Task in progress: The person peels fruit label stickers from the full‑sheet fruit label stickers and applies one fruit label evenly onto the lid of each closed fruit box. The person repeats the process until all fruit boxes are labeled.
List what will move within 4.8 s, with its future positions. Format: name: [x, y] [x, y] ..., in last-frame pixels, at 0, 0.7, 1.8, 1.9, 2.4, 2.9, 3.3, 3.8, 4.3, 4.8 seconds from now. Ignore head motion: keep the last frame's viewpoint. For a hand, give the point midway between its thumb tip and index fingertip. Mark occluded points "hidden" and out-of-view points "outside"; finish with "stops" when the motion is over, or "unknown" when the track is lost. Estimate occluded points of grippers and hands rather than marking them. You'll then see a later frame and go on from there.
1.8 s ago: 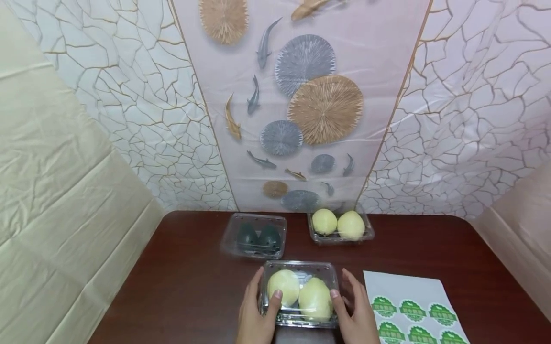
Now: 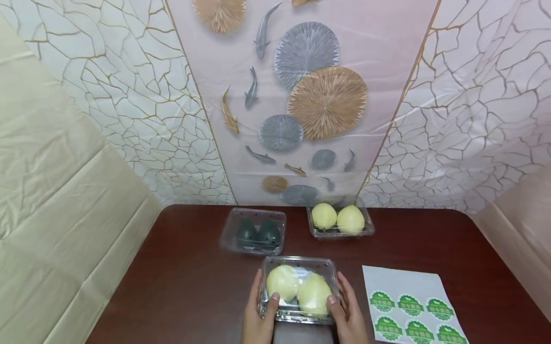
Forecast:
clear plastic box of two yellow pears: [299, 290] [300, 289] [304, 296] [305, 296] [305, 298] stops
white sheet of green fruit labels: [411, 306] [411, 306] [411, 306] [411, 306] [411, 306] [411, 308] [408, 307] [399, 308] [393, 315] [389, 303]
round green fruit label sticker: [382, 301] [382, 301] [382, 301] [382, 301] [382, 301] [382, 301] [380, 304] [371, 298] [369, 299] [365, 283]
left hand: [275, 279] [268, 288] [274, 306] [274, 308] [274, 307] [274, 306] [273, 307] [274, 308] [271, 307] [278, 294]
right hand: [339, 281] [344, 292] [344, 307] [345, 310] [373, 303] [401, 303] [395, 303] [390, 302] [387, 299] [386, 288]

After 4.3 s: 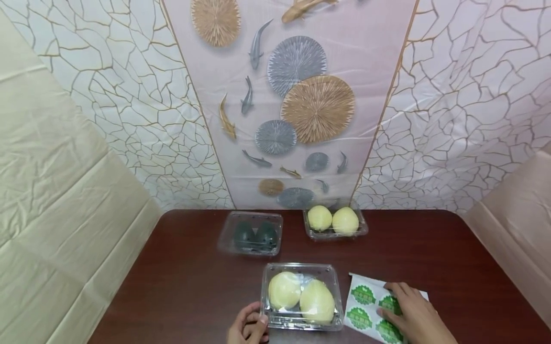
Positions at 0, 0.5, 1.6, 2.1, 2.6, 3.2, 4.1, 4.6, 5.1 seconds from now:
white sheet of green fruit labels: [387, 310] [381, 296] [338, 303] [338, 307] [339, 306] [338, 304] [337, 298] stops
round green fruit label sticker: [363, 295] [358, 279] [322, 277] [322, 277] [324, 274] [327, 272] hidden hidden hidden
left hand: [268, 306] [274, 291] [332, 283] [332, 282] [333, 278] [335, 276] [328, 269] [334, 271] [329, 271]
right hand: [381, 296] [379, 284] [339, 286] [335, 293] [335, 286] [333, 279] [326, 270] stops

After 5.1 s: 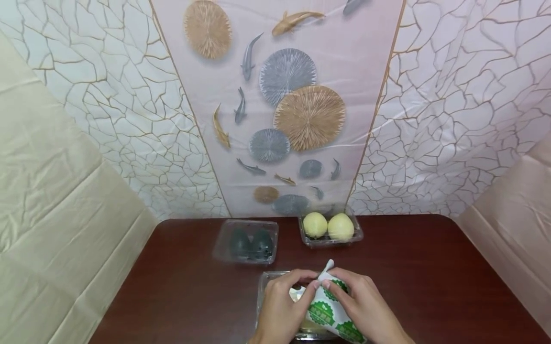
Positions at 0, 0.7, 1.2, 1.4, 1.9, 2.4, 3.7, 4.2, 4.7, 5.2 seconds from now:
round green fruit label sticker: hidden [319, 269] [315, 269] [315, 268] [315, 268] [313, 268] hidden [307, 268] stops

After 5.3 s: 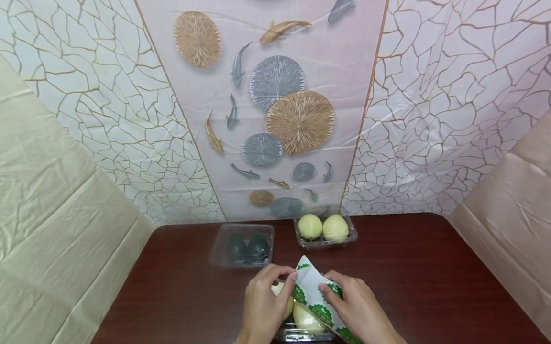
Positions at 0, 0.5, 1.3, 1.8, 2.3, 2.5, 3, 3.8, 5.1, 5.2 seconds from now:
white sheet of green fruit labels: [328, 303] [327, 304] [328, 304] [328, 304] [328, 304] [329, 305] [330, 304] [340, 295] [379, 289] [378, 289]
round green fruit label sticker: [301, 270] [301, 272] [298, 272] [297, 272] [295, 272] [294, 271] [292, 268] [289, 265] stops
left hand: [302, 272] [301, 272] [298, 270] [296, 270] [293, 269] [292, 268] [288, 266] [285, 266] stops
right hand: [322, 285] [321, 285] [323, 286] [324, 286] [324, 286] [324, 286] [326, 285] [339, 277] [368, 276] [367, 275]

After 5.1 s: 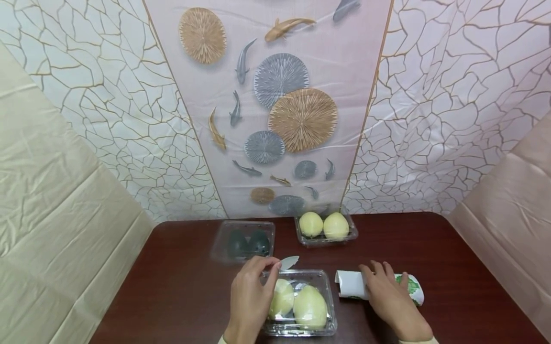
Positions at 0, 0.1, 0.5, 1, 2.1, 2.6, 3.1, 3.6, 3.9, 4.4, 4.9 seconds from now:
round green fruit label sticker: [288, 263] [288, 263] [288, 262] [289, 262] [287, 272] [297, 277] [304, 283] [305, 279] [307, 277] [308, 281] [306, 288]
left hand: [285, 262] [285, 262] [285, 262] [285, 262] [284, 270] [293, 278] [300, 285] [306, 290] [311, 294] [301, 286] [298, 283]
right hand: [368, 274] [368, 273] [367, 272] [366, 277] [352, 276] [309, 291] [304, 291] [307, 290] [311, 289] [319, 291] [321, 291]

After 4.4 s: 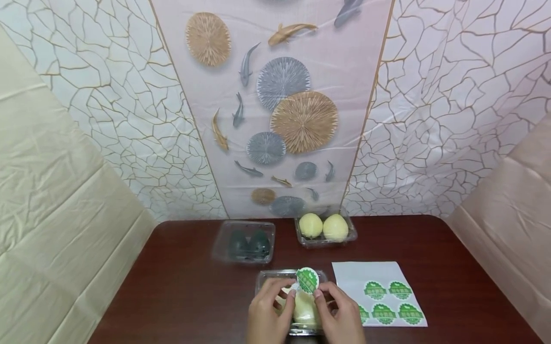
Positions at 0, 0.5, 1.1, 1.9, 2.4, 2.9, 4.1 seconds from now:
round green fruit label sticker: [307, 280] [306, 287] [300, 286] [293, 288] [292, 293] stops
left hand: [301, 284] [297, 282] [293, 286] [285, 288] stops

